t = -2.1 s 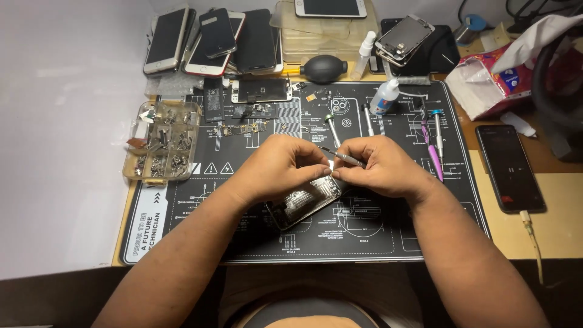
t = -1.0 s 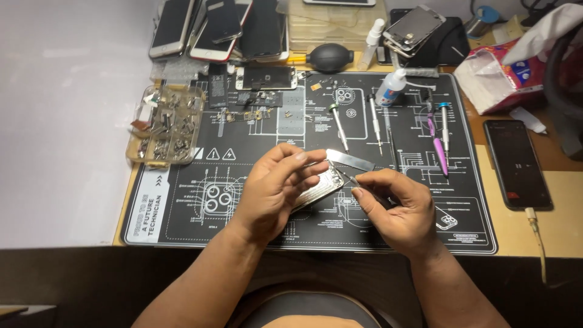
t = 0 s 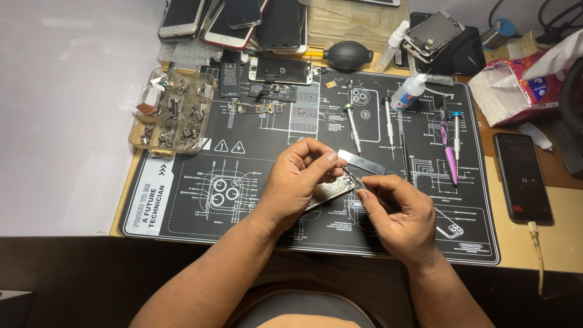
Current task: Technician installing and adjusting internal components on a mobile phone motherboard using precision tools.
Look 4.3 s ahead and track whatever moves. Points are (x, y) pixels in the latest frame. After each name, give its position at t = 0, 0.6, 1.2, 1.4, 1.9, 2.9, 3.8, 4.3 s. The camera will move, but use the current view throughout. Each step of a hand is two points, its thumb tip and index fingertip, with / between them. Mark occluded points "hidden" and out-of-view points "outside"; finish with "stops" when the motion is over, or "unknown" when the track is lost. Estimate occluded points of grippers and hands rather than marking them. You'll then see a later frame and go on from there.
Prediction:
silver screwdriver with red cap: (375, 193) (375, 193) (383, 194) (384, 194) (384, 194) (359, 196) (355, 196) (354, 194)
left hand: (337, 156)/(336, 157) (335, 154)/(332, 155) (320, 168)/(319, 173) (318, 169)/(314, 173) (319, 166)/(316, 170) (320, 167)/(320, 164) stops
right hand: (363, 190)/(366, 183) (364, 190)/(366, 183) (371, 189)/(374, 182) (374, 189)/(375, 184) (374, 188)/(375, 181) (354, 194)/(349, 188) (352, 192)/(349, 187) (350, 186)/(350, 177)

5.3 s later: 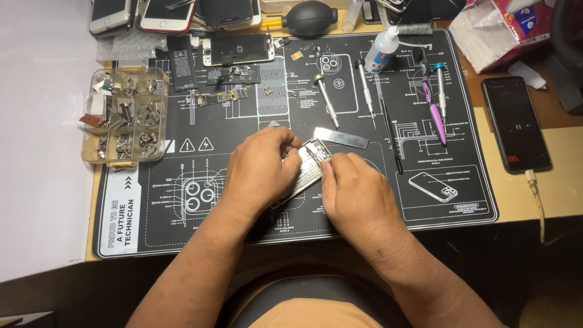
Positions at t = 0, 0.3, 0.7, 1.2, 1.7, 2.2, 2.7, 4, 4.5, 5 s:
silver phone rear housing: (297, 172) (298, 172) (297, 171) (299, 171) (280, 157) stops
silver screwdriver with red cap: (328, 169) (328, 168) (327, 168) (341, 171) (349, 80) (302, 93) (312, 80) (333, 79) (339, 80) (339, 82)
left hand: (290, 151)/(296, 148) (289, 152)/(296, 148) (290, 153)/(295, 148) (289, 150)/(296, 148) (256, 75)/(255, 90) (247, 54)/(255, 50) (243, 56)/(253, 56) (275, 94)/(277, 79) stops
right hand: (328, 166)/(333, 172) (326, 166)/(331, 168) (328, 167)/(332, 172) (330, 167)/(335, 161) (336, 89)/(328, 78) (295, 109)/(289, 107) (288, 97)/(281, 92) (303, 85)/(298, 76) (310, 85)/(304, 77) (308, 88)/(300, 83)

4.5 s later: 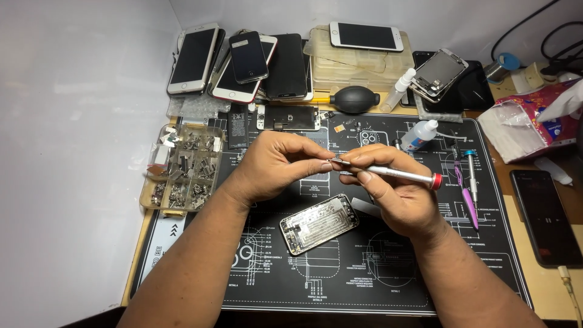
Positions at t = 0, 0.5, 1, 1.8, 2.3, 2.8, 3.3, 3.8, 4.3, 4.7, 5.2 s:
silver screwdriver with red cap: (392, 172) (394, 176) (393, 175) (395, 174) (403, 170) (390, 222) (360, 247) (353, 242) (347, 240) (344, 238) (349, 243)
left hand: (332, 167)/(335, 157) (330, 170)/(334, 158) (333, 169)/(334, 158) (333, 169)/(337, 158) (327, 173)/(328, 162) (299, 205)/(299, 212) (302, 214)/(303, 219) (300, 215)/(301, 220) (299, 220)/(303, 221) stops
right hand: (364, 172)/(358, 163) (364, 176)/(356, 170) (363, 175)/(357, 167) (361, 175)/(355, 166) (365, 168)/(366, 156) (383, 228)/(370, 200) (358, 256)/(361, 247) (356, 252)/(355, 245) (355, 247)/(353, 251) (349, 242)/(347, 242) (345, 241)/(352, 248)

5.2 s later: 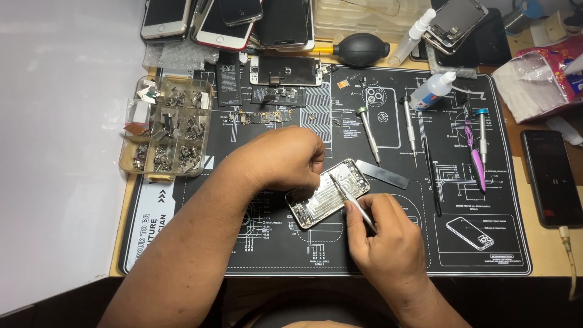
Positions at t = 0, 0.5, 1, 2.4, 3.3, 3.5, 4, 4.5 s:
silver phone rear housing: (328, 193) (327, 193) (328, 194) (322, 185) stops
silver screwdriver with red cap: (356, 207) (354, 204) (359, 204) (395, 142) stops
black precision tweezers: (432, 173) (432, 173) (432, 173) (432, 173) (455, 144) (464, 134) (388, 140) (392, 160)
left hand: (305, 185)/(308, 184) (305, 183)/(309, 182) (306, 183)/(310, 182) (316, 200)/(320, 159) (301, 194)/(328, 161) (303, 196)/(327, 161) (305, 199)/(319, 158) (294, 201)/(315, 158)
right hand: (352, 205)/(359, 212) (346, 207)/(356, 203) (353, 205)/(356, 203) (496, 163)/(488, 160) (444, 133)/(457, 93) (452, 120)/(425, 105) (366, 154)/(366, 145) (364, 174)/(361, 168)

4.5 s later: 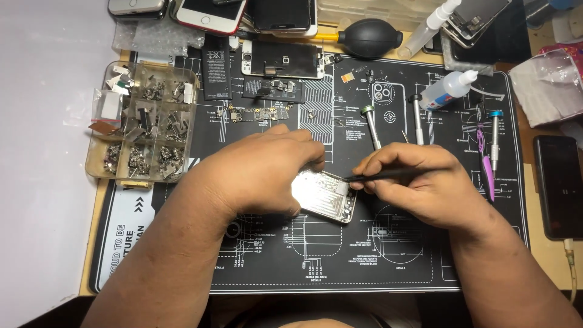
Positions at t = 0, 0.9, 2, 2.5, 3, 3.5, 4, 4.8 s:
black precision tweezers: (401, 173) (389, 188) (380, 191) (381, 189) (383, 186) (381, 194) (384, 200) (371, 201)
left hand: (288, 212)/(312, 163) (292, 207)/(314, 174) (295, 214)/(315, 176) stops
right hand: (367, 184)/(364, 178) (367, 194)/(367, 184) (361, 198)/(363, 188) (360, 197)/(364, 189) (361, 193)/(361, 183) (362, 199)/(345, 182) (361, 200)/(353, 188) (356, 208)/(343, 186)

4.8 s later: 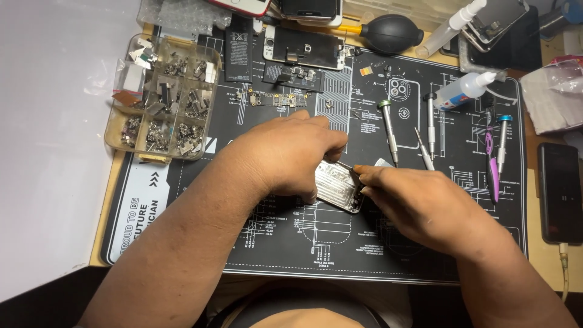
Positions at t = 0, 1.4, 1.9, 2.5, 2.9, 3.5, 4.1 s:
black precision tweezers: (387, 189) (419, 153) (404, 157) (404, 153) (402, 174) (404, 171) (399, 180)
left hand: (308, 201)/(328, 166) (317, 192)/(331, 158) (321, 204)/(332, 157) stops
right hand: (369, 197)/(358, 174) (383, 159)/(375, 156) (378, 154)/(367, 156) (376, 155)/(363, 156) (369, 166)/(356, 162) (372, 166)/(357, 160) (367, 169)/(355, 164)

